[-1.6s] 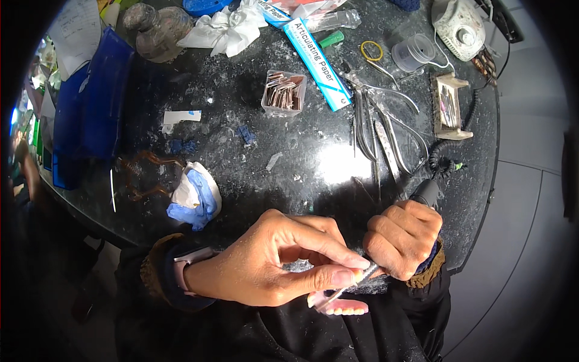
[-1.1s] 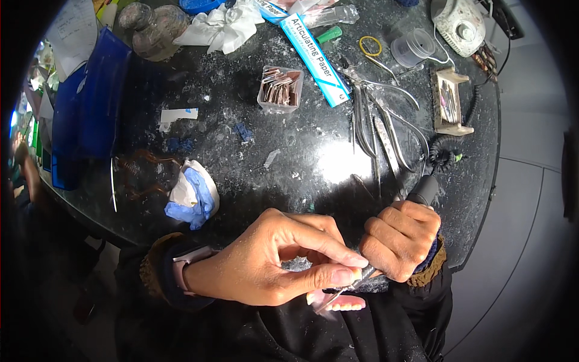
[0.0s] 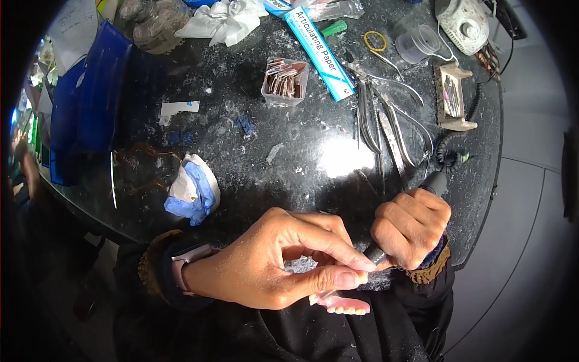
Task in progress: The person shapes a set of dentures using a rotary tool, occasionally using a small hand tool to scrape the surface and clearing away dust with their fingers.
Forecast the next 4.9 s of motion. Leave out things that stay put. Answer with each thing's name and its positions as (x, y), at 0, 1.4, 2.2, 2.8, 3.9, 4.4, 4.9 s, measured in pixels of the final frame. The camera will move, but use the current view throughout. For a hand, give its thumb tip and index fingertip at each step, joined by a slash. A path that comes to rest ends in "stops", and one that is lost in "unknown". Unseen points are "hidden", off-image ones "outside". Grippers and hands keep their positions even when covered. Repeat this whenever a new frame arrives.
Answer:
pink denture: (340, 301) (329, 248) (319, 241) stops
dark rotary tool handpiece: (407, 220) (474, 133) (477, 44) (427, 191) (513, 199) (503, 188) (505, 240)
small sandpaper strip: (180, 108) (180, 108) (180, 108) (180, 108) (180, 108) (193, 93) (444, 214)
left hand: (345, 282)/(366, 266) (331, 232)/(341, 219) (341, 226)/(346, 208) (346, 228)/(342, 179) (143, 135)/(134, 122) (181, 106)/(177, 95) (390, 263)/(415, 247)
right hand: (377, 246)/(385, 228) (455, 117)/(472, 118) (463, 37)/(479, 35) (365, 220)/(414, 178) (462, 231)/(498, 178) (447, 202)/(482, 176) (451, 221)/(464, 188)

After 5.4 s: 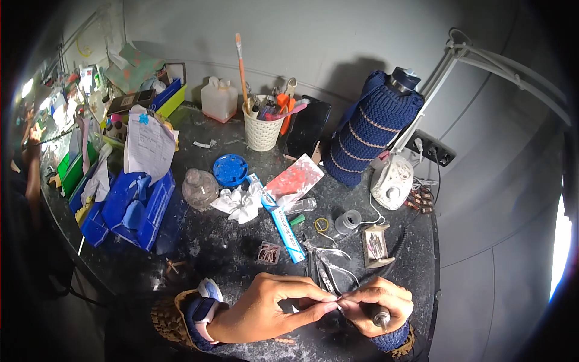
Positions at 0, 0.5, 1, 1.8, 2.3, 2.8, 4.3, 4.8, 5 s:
dark rotary tool handpiece: (380, 316) (372, 315) (360, 315) (350, 308) (335, 312) (332, 328) (346, 309) (346, 313) (349, 308)
small sandpaper strip: (337, 302) (336, 311) (321, 313) (313, 293) (298, 294) (300, 298) (306, 293) (311, 301) (319, 293)
left hand: (327, 307)/(333, 297) (324, 317)/(336, 305) (320, 315)/(321, 307) (302, 291)/(310, 284) (299, 287)/(292, 285) (296, 293)/(292, 286) (291, 274)/(300, 279) (298, 283)/(304, 292) (312, 307)/(317, 277)
right hand: (337, 301)/(346, 293) (338, 313)/(333, 305) (330, 317)/(323, 307) (321, 325)/(342, 293) (323, 322)/(330, 300) (332, 327)/(317, 320) (335, 316)/(322, 303) (333, 323)/(322, 303) (334, 316)/(336, 304)

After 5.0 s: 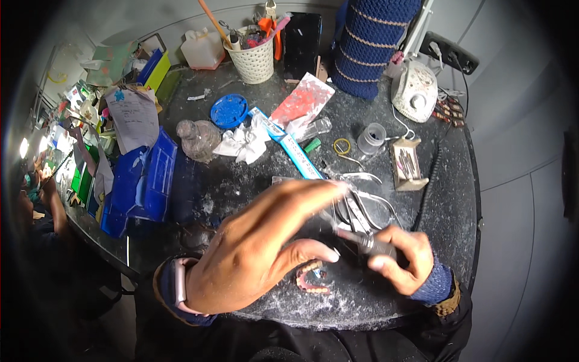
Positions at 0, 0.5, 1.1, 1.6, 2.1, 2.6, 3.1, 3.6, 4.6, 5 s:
pink denture: (311, 279) (312, 271) (362, 255) (372, 277) (371, 277) (334, 221) (338, 230) (328, 225) stops
dark rotary tool handpiece: (384, 250) (390, 222) (408, 248) (399, 264) (399, 271) (445, 165) (430, 104) (390, 215) stops
left hand: (331, 259)/(332, 216) (323, 281)/(319, 247) (361, 277)/(366, 237) (346, 286)/(371, 259) (347, 287)/(371, 260) (317, 234)/(326, 208) (333, 252)/(328, 234) (329, 250)/(323, 243) (328, 255)/(322, 251) (330, 257)/(324, 257)
right hand: (366, 263)/(368, 245) (381, 226)/(392, 219) (377, 247)/(384, 234) (362, 276)/(392, 259) (365, 279)/(398, 260) (416, 169)/(442, 166) (415, 109)/(435, 101) (348, 246)/(397, 213) (342, 240)/(390, 208) (343, 240)/(389, 207)

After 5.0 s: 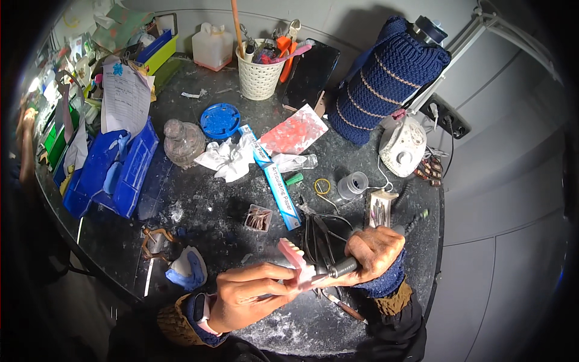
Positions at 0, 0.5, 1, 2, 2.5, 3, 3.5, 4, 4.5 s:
pink denture: (297, 262) (294, 266) (289, 268) stops
left hand: (296, 289)/(291, 289) (296, 293)/(290, 291) (295, 294)/(285, 297) (295, 294)/(285, 294) (293, 300)/(281, 303) (293, 301)/(281, 304) (294, 299)/(280, 302) (294, 299)/(282, 300) (293, 298)/(283, 299)
right hand: (310, 275)/(358, 253) (314, 276)/(361, 256) (312, 281)/(359, 256) (313, 275)/(360, 255) (317, 275)/(356, 254) (322, 271)/(358, 254) (317, 274)/(357, 255) (314, 279)/(359, 254) (315, 278)/(360, 255)

